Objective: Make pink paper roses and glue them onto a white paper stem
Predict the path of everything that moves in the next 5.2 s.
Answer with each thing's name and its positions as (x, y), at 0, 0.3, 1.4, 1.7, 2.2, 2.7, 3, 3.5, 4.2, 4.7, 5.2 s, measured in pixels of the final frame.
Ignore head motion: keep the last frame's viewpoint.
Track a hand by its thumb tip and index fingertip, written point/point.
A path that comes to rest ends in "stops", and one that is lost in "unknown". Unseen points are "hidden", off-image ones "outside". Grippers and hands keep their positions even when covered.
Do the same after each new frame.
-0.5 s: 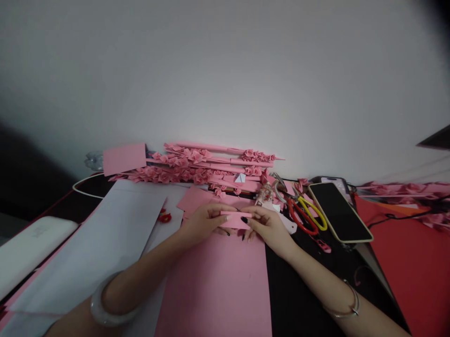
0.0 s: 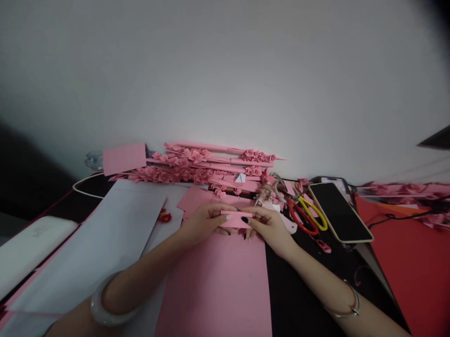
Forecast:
small pink paper square: (236, 220) (236, 220) (237, 220) (237, 220) (237, 220) (237, 220) (237, 221) (237, 221) (239, 244) (238, 236) (237, 225)
left hand: (233, 216)/(238, 212) (233, 216)/(238, 212) (233, 218)/(238, 212) (233, 221)/(238, 213) (233, 220)/(239, 213) (234, 220)/(240, 212) (234, 219)/(239, 211) (231, 222)/(240, 214) (231, 243)/(228, 245) (236, 236)/(233, 240) (231, 224)/(231, 229)
right hand: (244, 220)/(237, 211) (245, 219)/(236, 211) (244, 220)/(238, 210) (243, 220)/(237, 212) (244, 219)/(238, 212) (244, 219)/(238, 210) (244, 219)/(238, 209) (244, 220)/(238, 213) (239, 232)/(249, 242) (243, 221)/(263, 232) (244, 221)/(251, 234)

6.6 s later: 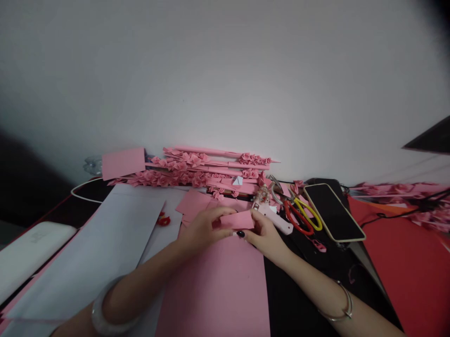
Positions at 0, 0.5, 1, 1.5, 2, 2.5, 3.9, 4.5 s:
small pink paper square: (237, 221) (234, 220) (236, 221) (236, 222) (233, 222) (234, 222) (235, 221) (237, 236)
left hand: (235, 230)/(238, 217) (228, 218)/(223, 226) unknown
right hand: (237, 231)/(240, 225) (245, 218)/(249, 222) (244, 219)/(241, 216) (252, 217)/(241, 217) (240, 223)/(234, 214) (240, 223)/(234, 214) (241, 222)/(234, 212) (236, 228)/(239, 233)

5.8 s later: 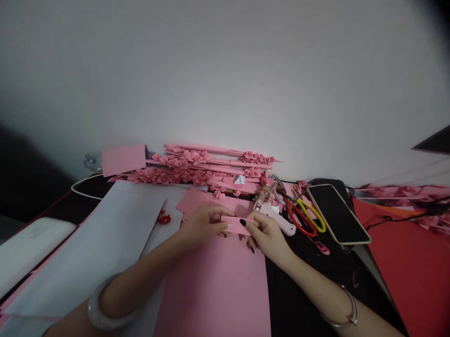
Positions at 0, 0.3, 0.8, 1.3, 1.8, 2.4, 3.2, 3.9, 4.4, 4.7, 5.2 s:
left hand: (230, 224)/(234, 220) (231, 223)/(231, 230) (228, 219)/(210, 226) (236, 235)/(240, 215) (233, 229)/(238, 214) (234, 232)/(238, 216) (237, 229)/(240, 220) (233, 216)/(234, 219) (229, 219)/(226, 226) (231, 221)/(232, 225) (232, 221)/(234, 221)
right hand: (242, 220)/(247, 229) (239, 227)/(244, 238) (242, 221)/(251, 238) (246, 215)/(252, 237) (237, 233)/(243, 224) (240, 233)/(243, 226) (244, 231)/(243, 227) (254, 219)/(247, 219) (243, 232)/(240, 221) (245, 227)/(240, 226) (253, 226)/(245, 219)

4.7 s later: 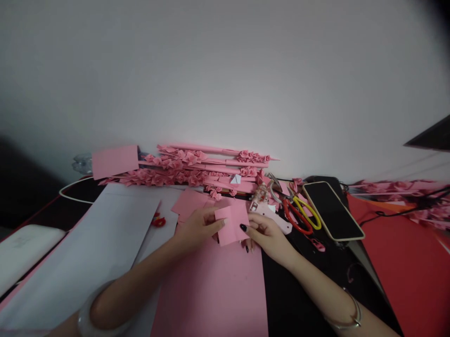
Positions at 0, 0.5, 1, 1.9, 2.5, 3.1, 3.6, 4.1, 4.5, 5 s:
small pink paper square: (232, 224) (236, 226) (238, 228) (238, 219) (236, 226) (233, 222) (234, 225) (237, 227) (239, 232) (240, 221)
left hand: (228, 222)/(229, 225) (228, 222)/(230, 222) (225, 221)/(231, 220) (213, 203)/(216, 211) (228, 226)/(218, 235) (226, 215)/(227, 224) (231, 222)/(234, 224) (227, 220)/(233, 216) (225, 225)/(233, 222) (220, 214)/(223, 214)
right hand: (241, 227)/(237, 227) (250, 226)/(242, 220) (258, 228)/(244, 224) (268, 216)/(255, 217) (255, 221)/(243, 218) (239, 232)/(238, 235) (246, 221)/(245, 222) (250, 226)/(243, 219) (256, 230)/(243, 222) (259, 228)/(249, 220)

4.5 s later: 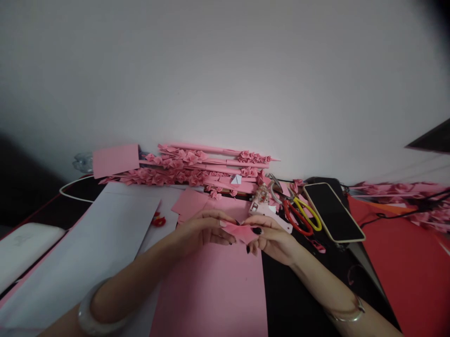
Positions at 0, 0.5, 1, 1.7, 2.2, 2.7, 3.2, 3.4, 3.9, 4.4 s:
small pink paper square: (240, 232) (240, 222) (237, 208) (235, 212) (236, 213) (243, 225) (239, 233) (239, 231) stops
left hand: (225, 225)/(233, 222) (220, 214)/(223, 214) (220, 205)/(220, 206) (226, 210)/(225, 227) (219, 206)/(222, 228) (233, 221)/(233, 241) (237, 235)/(233, 256) (236, 233)/(235, 253) (236, 232)/(241, 243) (239, 228)/(243, 226)
right hand: (257, 231)/(243, 222) (260, 229)/(250, 221) (251, 227)/(243, 217) (245, 224)/(244, 241) (244, 230)/(244, 240) (254, 229)/(253, 250) (246, 233)/(248, 249) (244, 233)/(240, 246) (242, 235)/(233, 240) (245, 233)/(244, 250)

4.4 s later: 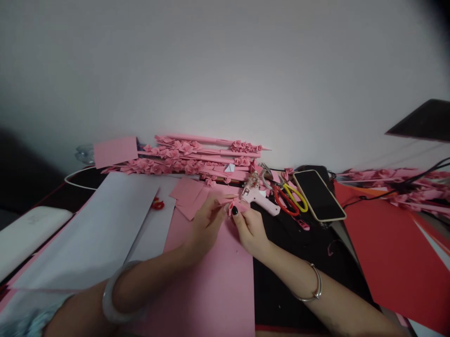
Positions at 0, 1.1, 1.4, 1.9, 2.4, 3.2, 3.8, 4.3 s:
left hand: (229, 205)/(233, 204) (223, 200)/(225, 197) (227, 208)/(229, 200) (232, 208)/(232, 214) (226, 204)/(230, 208) (226, 207)/(228, 214) (228, 206)/(228, 212) (232, 219)/(228, 206)
right hand: (234, 210)/(235, 226) (230, 207)/(232, 224) (238, 200)/(238, 207) (235, 202)/(236, 209) (234, 207)/(234, 211) (229, 211)/(233, 221) (231, 208)/(234, 219) (230, 212)/(236, 223)

